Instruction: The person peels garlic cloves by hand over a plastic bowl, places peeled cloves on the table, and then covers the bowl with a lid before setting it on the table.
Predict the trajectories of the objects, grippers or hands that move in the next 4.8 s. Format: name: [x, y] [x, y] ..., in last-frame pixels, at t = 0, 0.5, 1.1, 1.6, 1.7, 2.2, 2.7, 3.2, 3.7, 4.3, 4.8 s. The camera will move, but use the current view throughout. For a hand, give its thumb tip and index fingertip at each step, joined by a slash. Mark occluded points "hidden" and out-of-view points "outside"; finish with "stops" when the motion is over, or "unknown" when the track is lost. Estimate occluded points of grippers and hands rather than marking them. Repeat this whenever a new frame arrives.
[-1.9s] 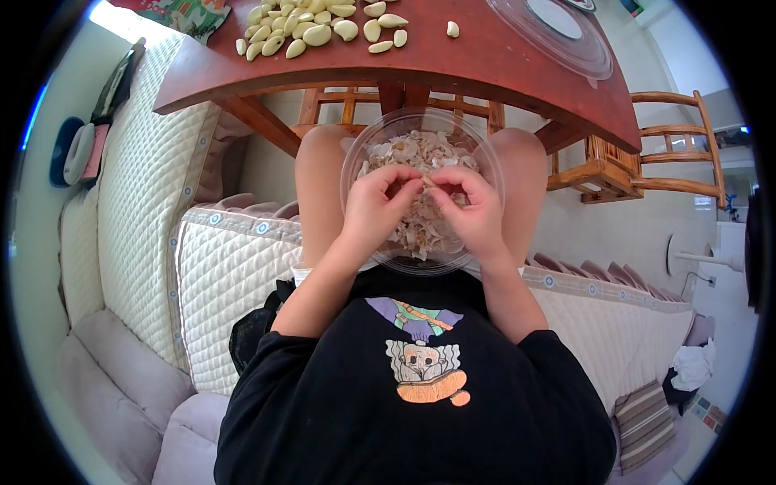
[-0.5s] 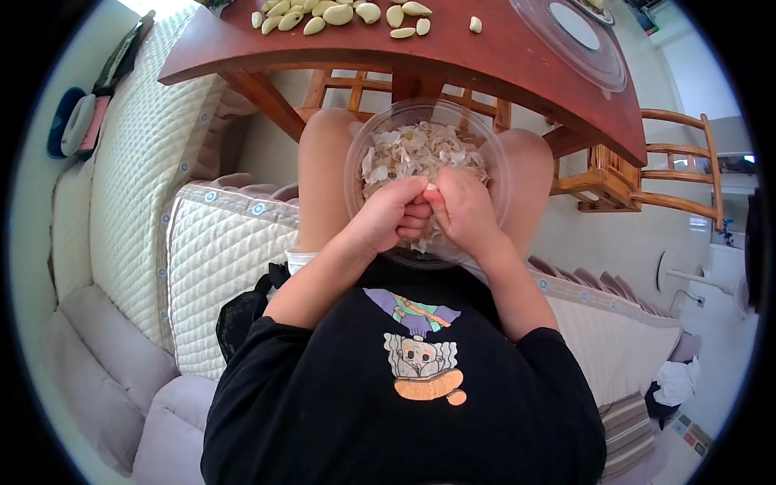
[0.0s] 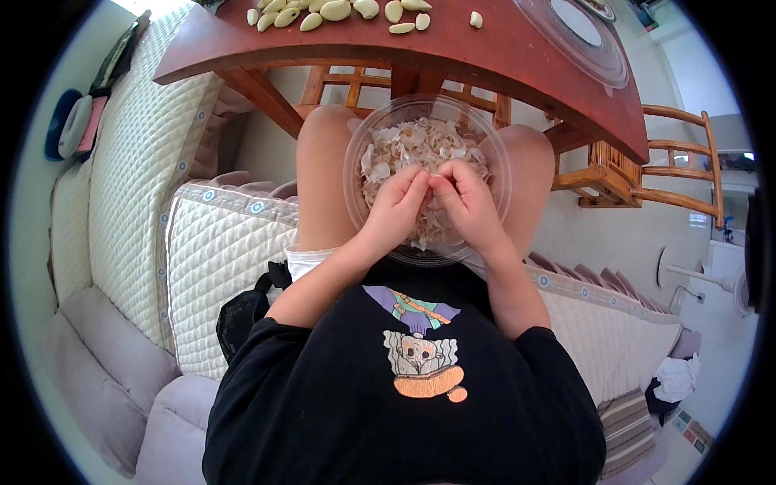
small garlic clove: [429, 177] [432, 178] [435, 180] [418, 174] [422, 179] [431, 194] [428, 189] [409, 172] [333, 7] [374, 24] [370, 26]
left hand: [425, 171]/[429, 191] [423, 172]/[418, 193] [426, 175]/[432, 172] [409, 169]/[414, 171] [412, 173]/[417, 175] [423, 193]/[425, 189] [424, 191]/[426, 167] [396, 168]/[403, 175] [329, 14]/[317, 9] [366, 21]/[361, 15] [441, 145]/[454, 133]
right hand: [434, 181]/[435, 182] [434, 188]/[437, 183] [436, 194]/[440, 193] [446, 185]/[453, 170] [440, 191]/[446, 175] [438, 189]/[437, 194] [445, 177]/[440, 177] [447, 163]/[453, 159] [440, 165]/[455, 173] [443, 162]/[444, 154] [504, 43]/[523, 8]

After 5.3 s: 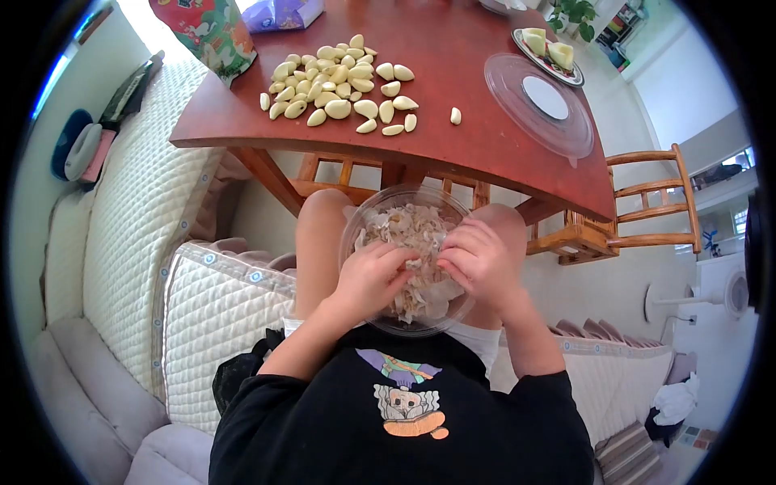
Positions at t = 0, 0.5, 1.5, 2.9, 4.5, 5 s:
clear plastic bowl of garlic skins: [410, 259] [410, 259] [414, 265] [566, 171] [587, 178] [587, 178]
clear plastic lid with green label: [544, 98] [546, 113] [424, 270] [611, 148] hidden hidden
left hand: [412, 270]/[414, 258] [368, 261]/[361, 249] [351, 275]/[347, 248] [365, 274]/[371, 232] [505, 438]/[556, 385] [418, 196]/[442, 177]
right hand: [446, 265]/[451, 253] [523, 183]/[548, 154] [482, 256]/[493, 237] [646, 199]/[638, 193] [604, 374]/[587, 353] [660, 338]/[629, 292]

